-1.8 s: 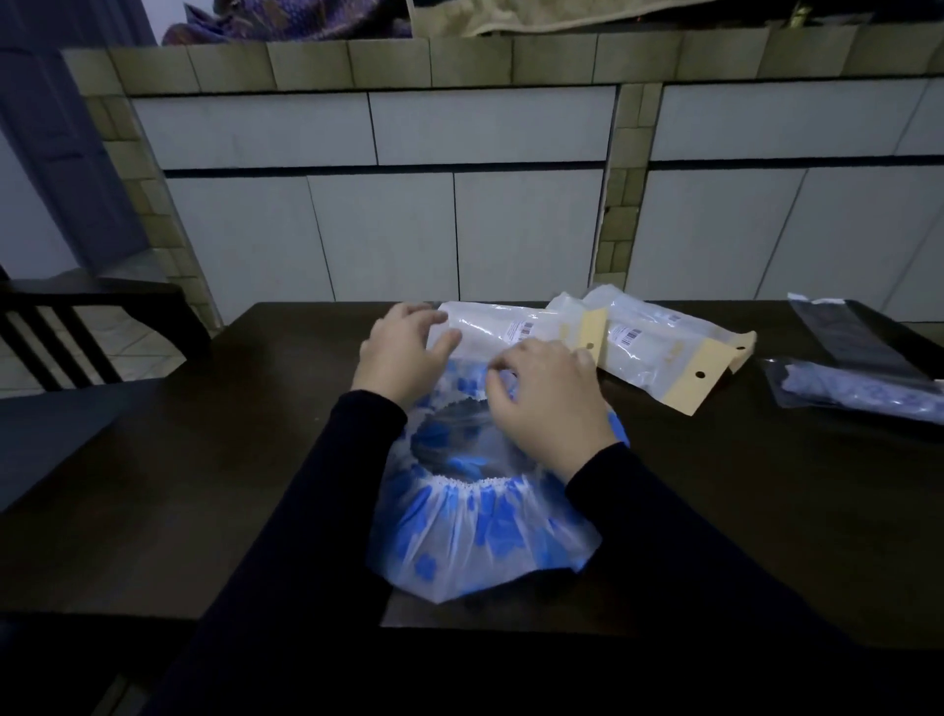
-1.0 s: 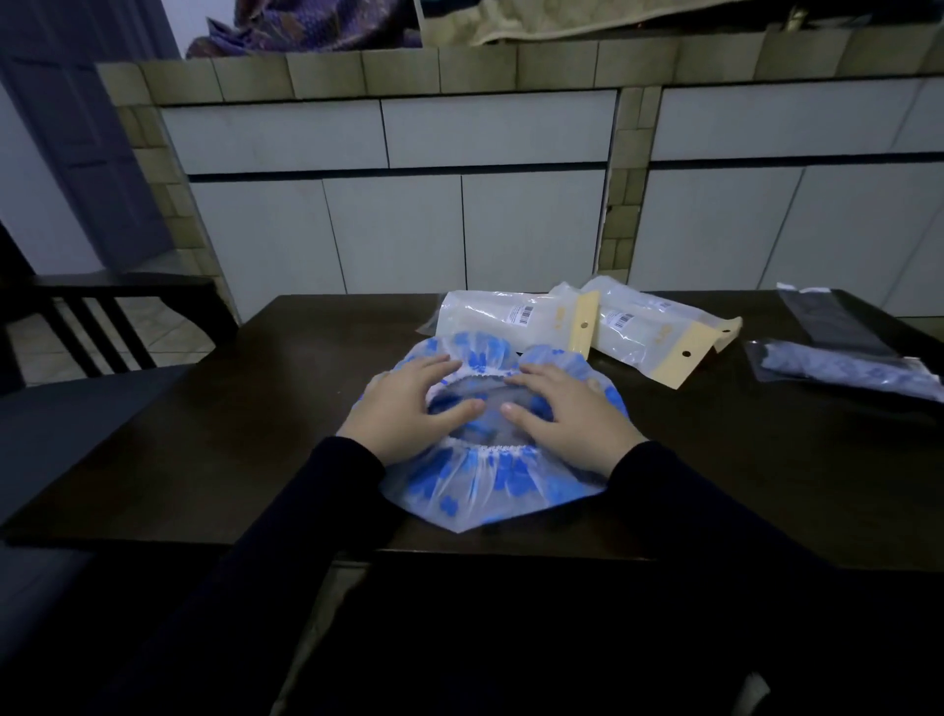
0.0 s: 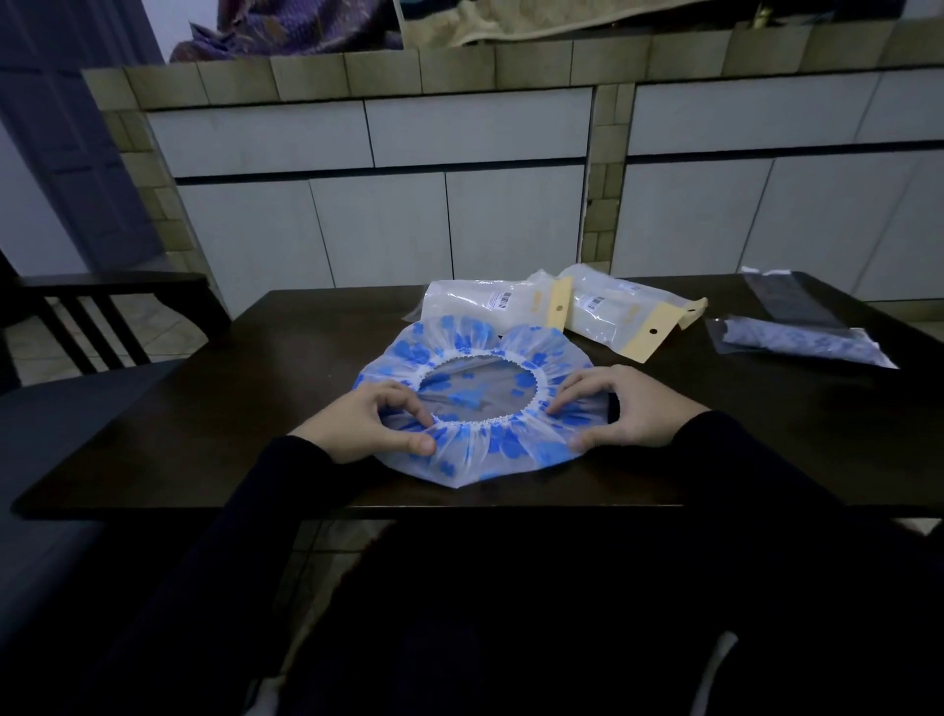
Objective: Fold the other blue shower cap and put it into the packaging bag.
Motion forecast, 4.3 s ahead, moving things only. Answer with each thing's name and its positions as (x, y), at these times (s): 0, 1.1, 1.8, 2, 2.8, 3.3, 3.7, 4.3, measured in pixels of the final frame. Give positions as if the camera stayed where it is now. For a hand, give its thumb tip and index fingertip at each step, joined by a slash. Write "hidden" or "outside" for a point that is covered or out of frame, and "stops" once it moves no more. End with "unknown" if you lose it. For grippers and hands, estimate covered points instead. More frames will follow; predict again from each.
blue floral shower cap: (479, 399) (478, 380) (468, 375) (468, 378) (468, 373) (461, 374) (461, 373) (438, 407)
left hand: (443, 454)/(436, 433) (395, 363)/(386, 392) (419, 354)/(404, 371) (420, 351)/(402, 361) (413, 357)/(415, 330) (459, 381)/(458, 341) (463, 386)/(449, 346) (416, 370)/(397, 381)
right hand: (559, 442)/(543, 415) (564, 344)/(567, 352) (525, 342)/(533, 346) (529, 345)/(532, 343) (518, 334)/(520, 336) (472, 369)/(466, 348) (476, 370)/(471, 346) (437, 368)/(456, 348)

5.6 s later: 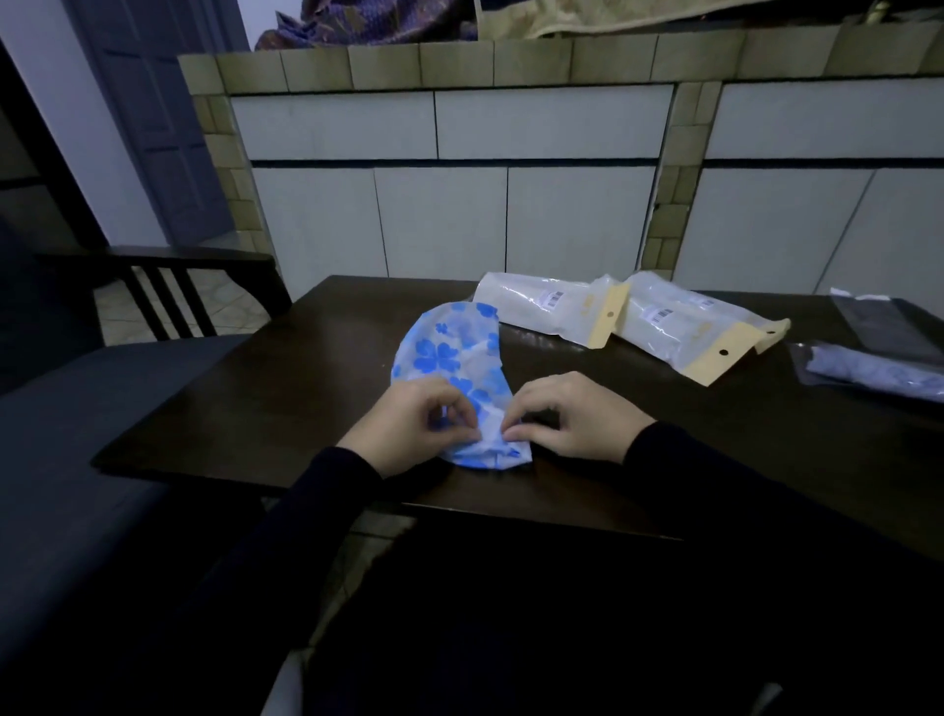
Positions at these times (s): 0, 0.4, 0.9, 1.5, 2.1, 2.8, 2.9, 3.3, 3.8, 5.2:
blue floral shower cap: (457, 379) (460, 380) (458, 367) (466, 372) (464, 371) (466, 366) (465, 367) (466, 363) (466, 360) (460, 356)
left hand: (477, 438)/(469, 430) (479, 460)/(470, 439) (477, 445)/(456, 438) (461, 429)/(448, 418) (464, 448)/(464, 428) (451, 404)/(441, 414) (453, 404)/(440, 414) (453, 409)/(460, 410) (458, 416)/(456, 408) (444, 398)/(443, 387)
right hand: (501, 434)/(499, 431) (519, 469)/(504, 430) (500, 410)/(517, 424) (495, 404)/(529, 429) (497, 444)/(500, 425) (501, 384)/(520, 402) (502, 385)/(521, 404) (499, 388)/(493, 397) (491, 398)/(496, 404) (489, 402)/(497, 393)

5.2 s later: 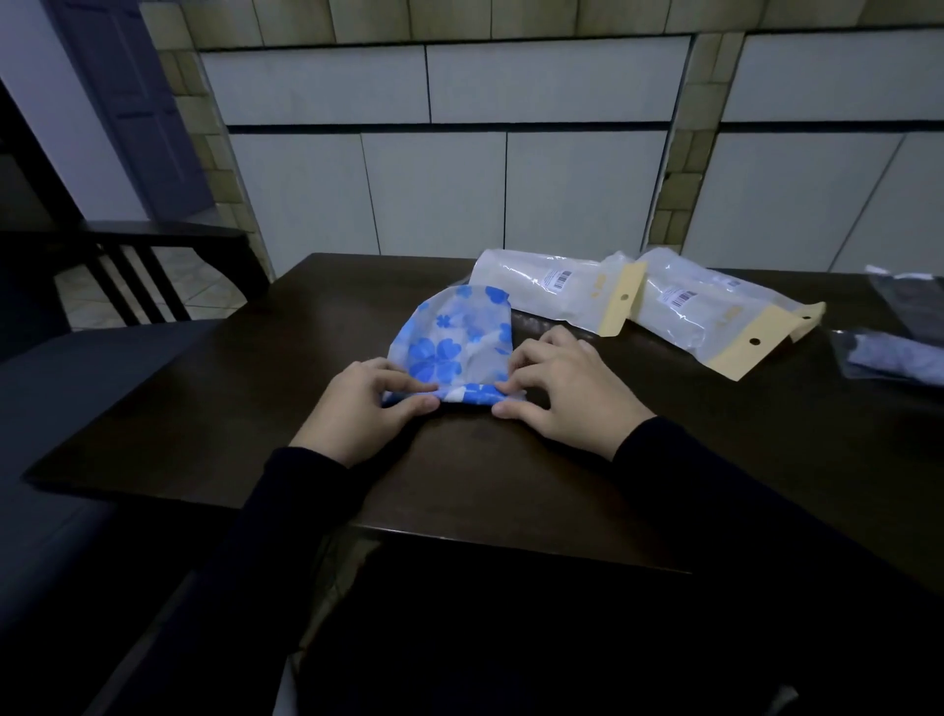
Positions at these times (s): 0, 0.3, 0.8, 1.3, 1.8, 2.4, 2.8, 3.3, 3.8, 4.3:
blue floral shower cap: (454, 348) (452, 341) (455, 341) (449, 339) (462, 344) (468, 344) (467, 341) (475, 354) (479, 351) (483, 362)
left hand: (437, 397)/(436, 384) (435, 370)/(430, 383) (437, 362)/(431, 365) (441, 379)/(430, 369) (432, 354)/(423, 370) (434, 359)/(441, 360) (441, 362)/(435, 359) (435, 348)/(426, 352) (432, 361)/(447, 355) (445, 349)/(445, 353)
right hand: (488, 403)/(498, 391) (495, 367)/(501, 381) (493, 356)/(488, 343) (482, 372)/(487, 356) (502, 341)/(508, 352) (497, 348)/(495, 350) (495, 351)/(500, 346) (509, 339)/(520, 353) (513, 339)/(513, 343) (517, 341)/(521, 362)

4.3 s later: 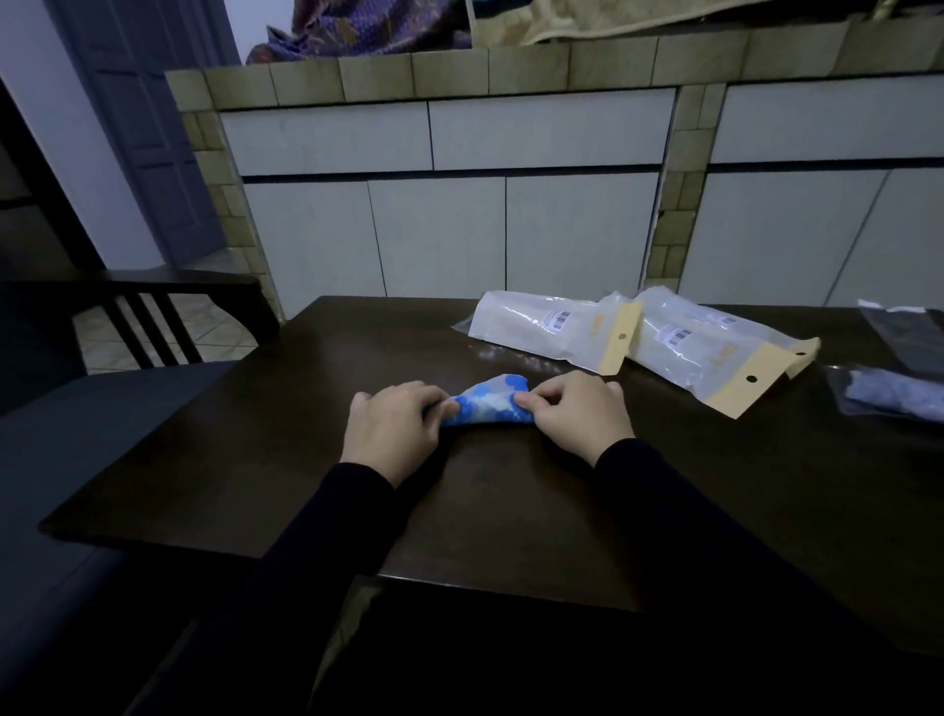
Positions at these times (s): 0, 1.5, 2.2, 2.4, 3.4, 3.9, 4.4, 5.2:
blue floral shower cap: (485, 403) (492, 400) (498, 399) (496, 401) (845, 330) (874, 321) (875, 298) (810, 368)
clear plastic packaging bag: (906, 337) (906, 337) (906, 337) (906, 337) outside (937, 317) outside outside
left hand: (449, 391)/(449, 395) (468, 384)/(470, 383) (498, 400)/(480, 385) (498, 412)/(479, 390) (860, 323)/(822, 338) (874, 318)/(840, 335) (879, 296)/(847, 321) (825, 358)/(800, 370)
right hand: (518, 383)/(523, 403) (518, 378)/(520, 373) (516, 396)/(506, 379) (514, 392)/(506, 381) (928, 354)/(939, 357) outside outside (893, 427)/(868, 383)

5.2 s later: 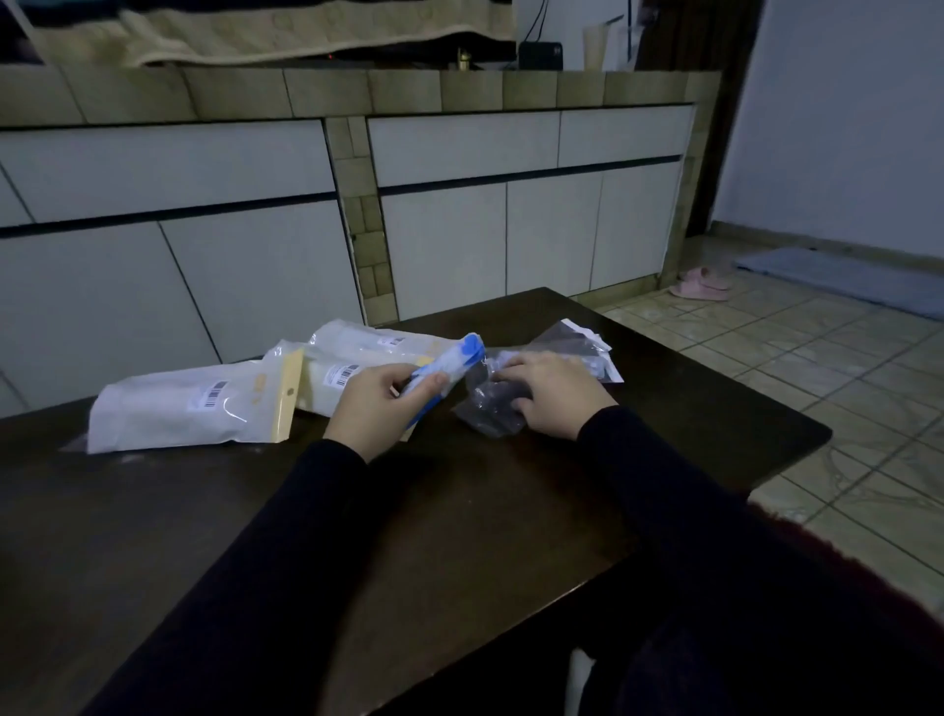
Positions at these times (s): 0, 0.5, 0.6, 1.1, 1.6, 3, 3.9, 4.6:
blue floral shower cap: (440, 376) (438, 417) (431, 430) (420, 440) (450, 439) (452, 433) (478, 439) (465, 449)
clear plastic packaging bag: (531, 376) (512, 429) (512, 430) (540, 413) (512, 421) (479, 429) (477, 445) (465, 458)
left hand: (442, 367)/(438, 378) (450, 396)/(461, 389) (445, 408)/(453, 403) (437, 415)/(449, 410) (449, 425)/(469, 414) (407, 425)/(391, 437) (442, 415)/(429, 402) (433, 371)/(410, 370)
right hand: (511, 402)/(491, 370) (481, 443)/(472, 422) (481, 439)/(478, 426) (506, 405)/(494, 395) (490, 415)/(473, 405) (492, 425)/(470, 405) (450, 406)/(452, 392) (440, 370)/(441, 391)

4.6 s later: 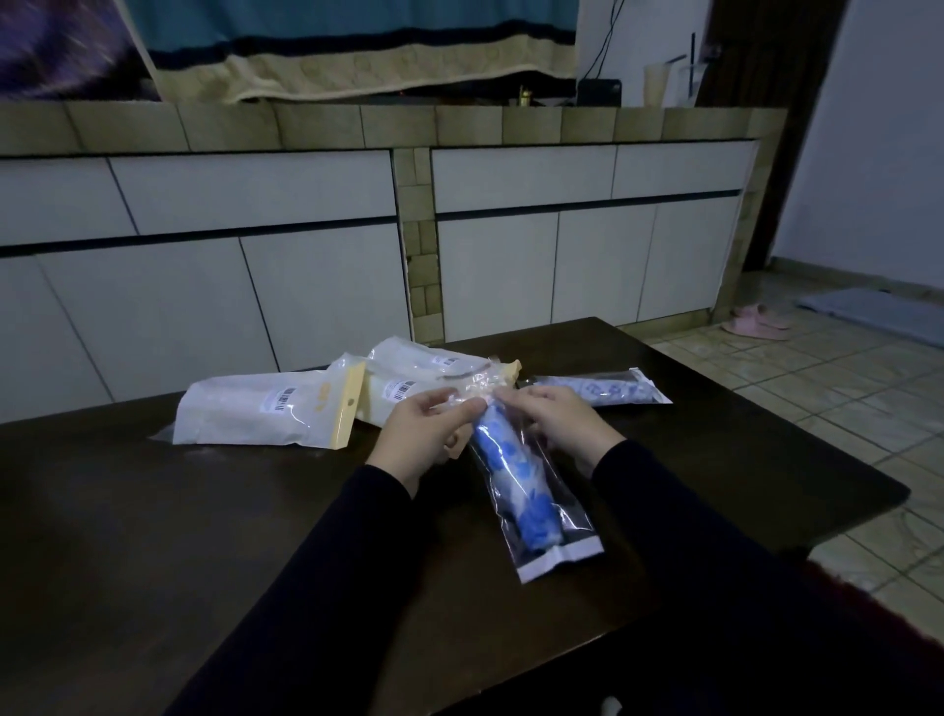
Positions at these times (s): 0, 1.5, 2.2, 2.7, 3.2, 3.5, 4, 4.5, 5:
blue floral shower cap: (515, 472) (482, 495) (458, 491) (470, 462) (470, 364) (452, 370) (473, 385) (429, 404) (260, 472)
clear plastic packaging bag: (522, 481) (485, 504) (457, 500) (473, 463) (464, 364) (453, 371) (473, 382) (436, 403) (264, 474)
left hand: (489, 394)/(465, 391) (440, 392)/(475, 420) (467, 414)/(455, 394) (446, 389)/(424, 399) (382, 316)/(439, 345) (434, 389)/(424, 347) (468, 398)/(456, 389) (431, 406)/(411, 398) (254, 465)/(231, 443)
right hand: (496, 393)/(494, 413) (498, 405)/(493, 411) (472, 412)/(471, 429) (469, 385)/(465, 390) (466, 335)/(463, 331) (498, 381)/(467, 370) (486, 379)/(481, 392) (457, 386)/(453, 404) (407, 429)/(406, 396)

